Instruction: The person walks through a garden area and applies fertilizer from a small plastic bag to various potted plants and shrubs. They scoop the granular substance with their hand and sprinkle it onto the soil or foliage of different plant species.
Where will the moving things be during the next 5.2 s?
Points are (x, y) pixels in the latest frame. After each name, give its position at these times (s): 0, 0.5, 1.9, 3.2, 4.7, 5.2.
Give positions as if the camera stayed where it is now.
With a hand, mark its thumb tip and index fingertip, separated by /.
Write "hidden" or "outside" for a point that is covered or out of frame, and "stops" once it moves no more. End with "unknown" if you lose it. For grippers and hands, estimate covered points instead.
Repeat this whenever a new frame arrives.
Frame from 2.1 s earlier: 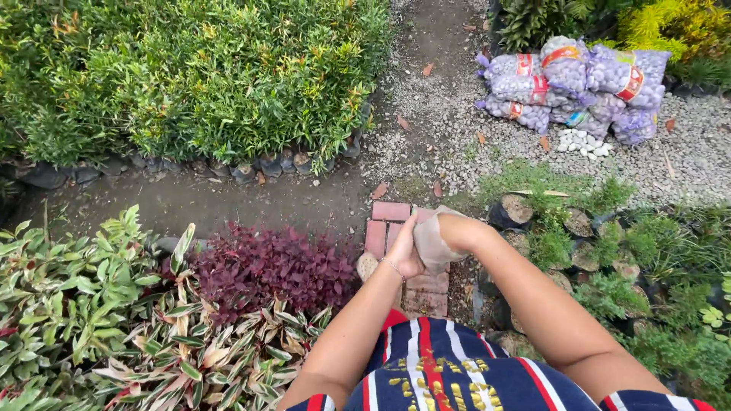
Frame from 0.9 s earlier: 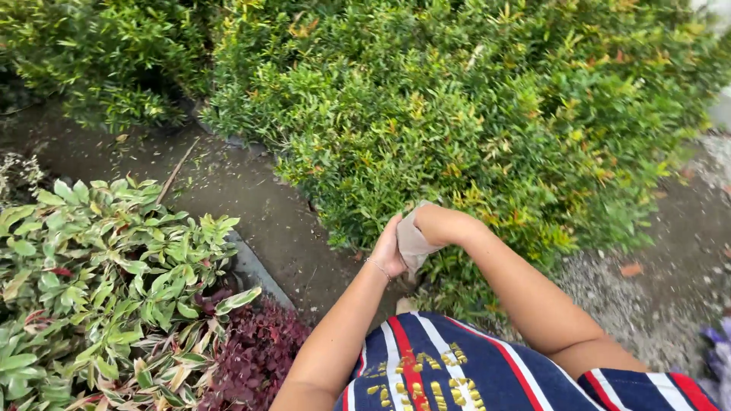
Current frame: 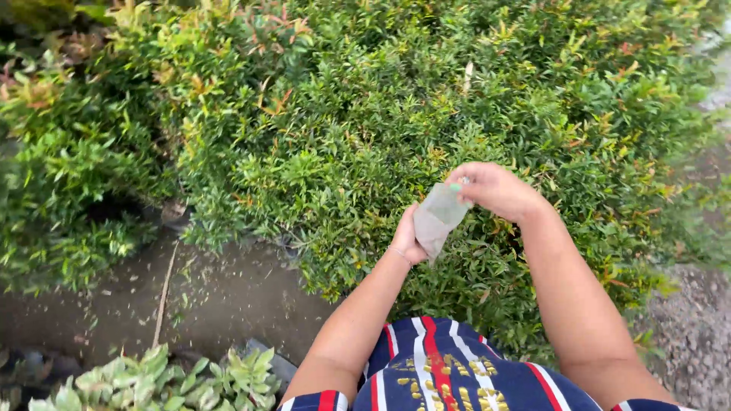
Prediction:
small translucent plastic fertilizer bag: (437, 219) (464, 201) (456, 189) (428, 186) (398, 185) (406, 183)
left hand: (417, 203)/(444, 203) (453, 190)/(472, 190) (446, 189)/(460, 187) (418, 187)/(433, 184) (390, 188)/(403, 184) (394, 188)/(410, 180)
right hand: (456, 194)/(446, 191) (618, 230)/(607, 227) (720, 153)/(713, 149) unknown

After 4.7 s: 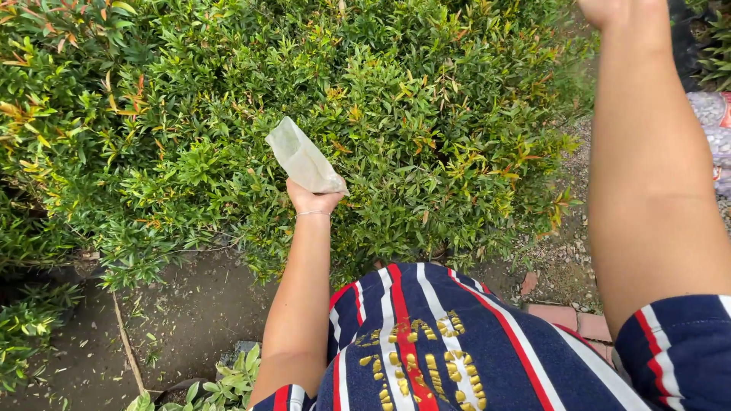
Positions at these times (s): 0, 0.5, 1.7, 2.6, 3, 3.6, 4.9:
small translucent plastic fertilizer bag: (305, 159) (313, 153) (340, 163) (338, 167) (333, 170) (287, 193) (356, 193)
left hand: (298, 165)/(310, 155) (302, 163)/(316, 148) (315, 143)/(339, 137) (313, 165)/(333, 149) (308, 174)/(324, 155) (268, 199)/(279, 179) (337, 176)/(359, 170)

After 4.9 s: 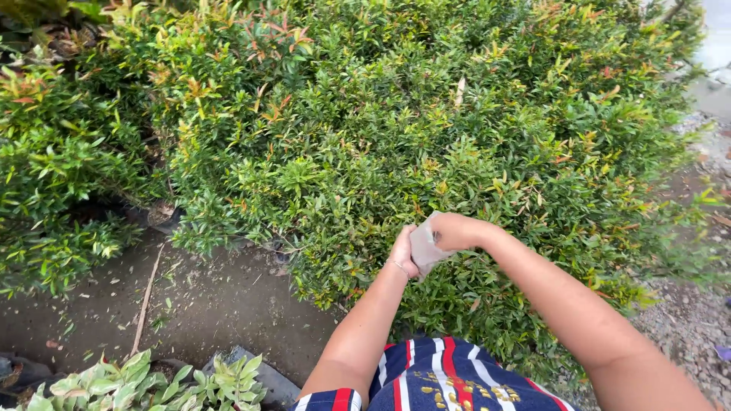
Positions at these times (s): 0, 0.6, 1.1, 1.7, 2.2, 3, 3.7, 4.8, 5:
small translucent plastic fertilizer bag: (424, 245) (511, 241) (523, 245) (370, 214) (346, 210) (429, 245) (371, 230) (302, 210) (321, 216)
left hand: (414, 224)/(435, 227) (500, 226)/(520, 229) (518, 237)/(533, 242) (385, 238)/(377, 215) (330, 210)/(344, 197) (422, 216)/(440, 224) (346, 226)/(368, 217) (280, 216)/(296, 199) (297, 209)/(316, 193)
right hand: (437, 248)/(430, 245) (581, 210)/(572, 203) (706, 315)/(692, 304) (436, 199)/(439, 203) (409, 106)/(394, 104) (427, 268)/(425, 257) (413, 190)/(405, 182) (277, 118)/(273, 125) (319, 206)/(311, 203)

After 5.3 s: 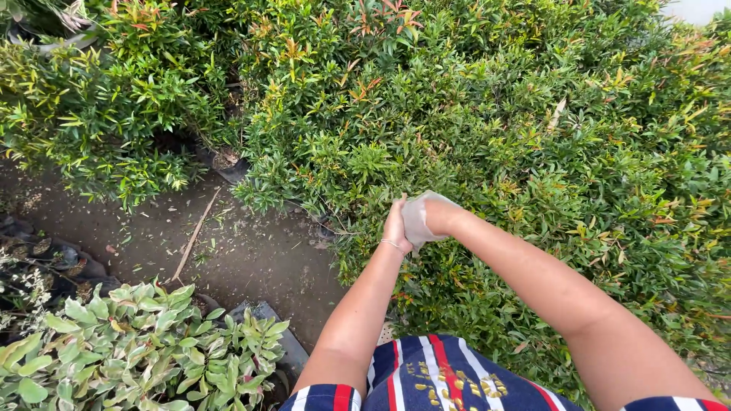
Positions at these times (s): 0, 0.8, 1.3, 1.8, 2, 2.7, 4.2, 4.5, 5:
small translucent plastic fertilizer bag: (417, 221) (482, 243) (461, 224) (499, 229) (511, 263) (512, 288) (513, 265) (502, 290) (507, 285)
left hand: (402, 198)/(421, 199) (464, 232)/(487, 229) (444, 216)/(465, 211) (481, 211)/(504, 211) (511, 235)/(530, 246) (512, 264)/(529, 278) (512, 242)/(532, 253) (512, 265)/(521, 282) (500, 263)/(519, 274)
right hand: (413, 222)/(407, 218) (624, 325)/(609, 317) (623, 152)/(618, 148) (543, 216)/(534, 211) (527, 268)/(523, 265) (543, 297)/(537, 289) (533, 280)/(530, 274) (504, 296)/(502, 290) (591, 289)/(587, 281)

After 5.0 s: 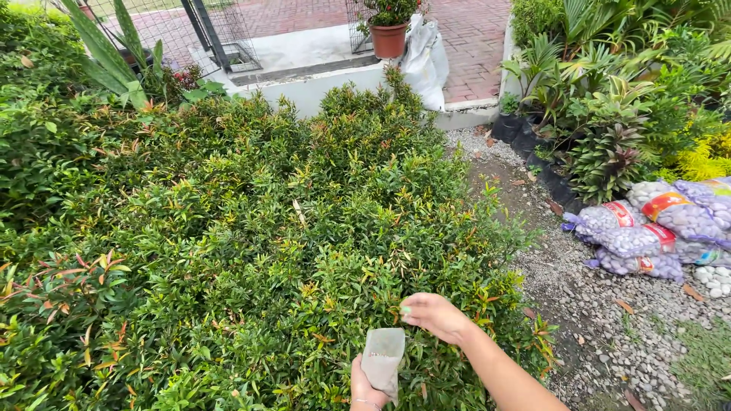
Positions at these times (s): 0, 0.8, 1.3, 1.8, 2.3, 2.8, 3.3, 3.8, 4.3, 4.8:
small translucent plastic fertilizer bag: (383, 361) (354, 357) (378, 369) (387, 362) (371, 368) (349, 353) (378, 349) (391, 361) (384, 352) (367, 348)
left hand: (362, 352)/(380, 344) (336, 355)/(350, 344) (361, 348)/(383, 346) (370, 341)/(391, 337) (347, 360)/(368, 351) (325, 351)/(343, 338) (358, 331)/(379, 327) (372, 341)/(393, 339) (361, 344)/(381, 335) (345, 344)/(364, 333)
right hand: (408, 316)/(402, 313) (385, 201)/(375, 203) (383, 397)/(379, 380) (397, 361)/(389, 354) (453, 344)/(449, 343) (407, 154)/(410, 146) (384, 354)/(381, 352) (400, 356)/(392, 353) (472, 319)/(467, 317) (467, 170)/(460, 168)

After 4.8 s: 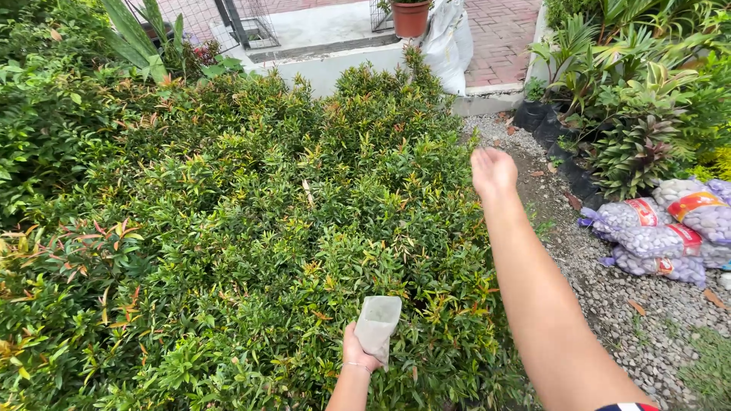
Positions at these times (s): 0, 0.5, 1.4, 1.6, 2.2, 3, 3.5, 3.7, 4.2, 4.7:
small translucent plastic fertilizer bag: (377, 328) (379, 326) (381, 333) (376, 336) (344, 337) (364, 357) (380, 345) (383, 342) (387, 351) (392, 355)
left hand: (356, 322)/(375, 313) (359, 314)/(380, 306) (357, 322)/(377, 314) (352, 327)/(372, 319) (318, 336)/(336, 323) (350, 333)/(371, 332) (378, 319)/(369, 323) (389, 322)/(357, 313) (393, 331)/(397, 333) (394, 332)/(399, 336)
right hand: (491, 155)/(484, 152) (390, 320)/(384, 324) (417, 278)/(414, 272) (454, 285)/(452, 279) (425, 155)/(423, 152) (377, 366)/(375, 366) (364, 375)/(353, 358) (371, 378)/(356, 363) (389, 378)/(371, 372) (397, 376)/(385, 373)

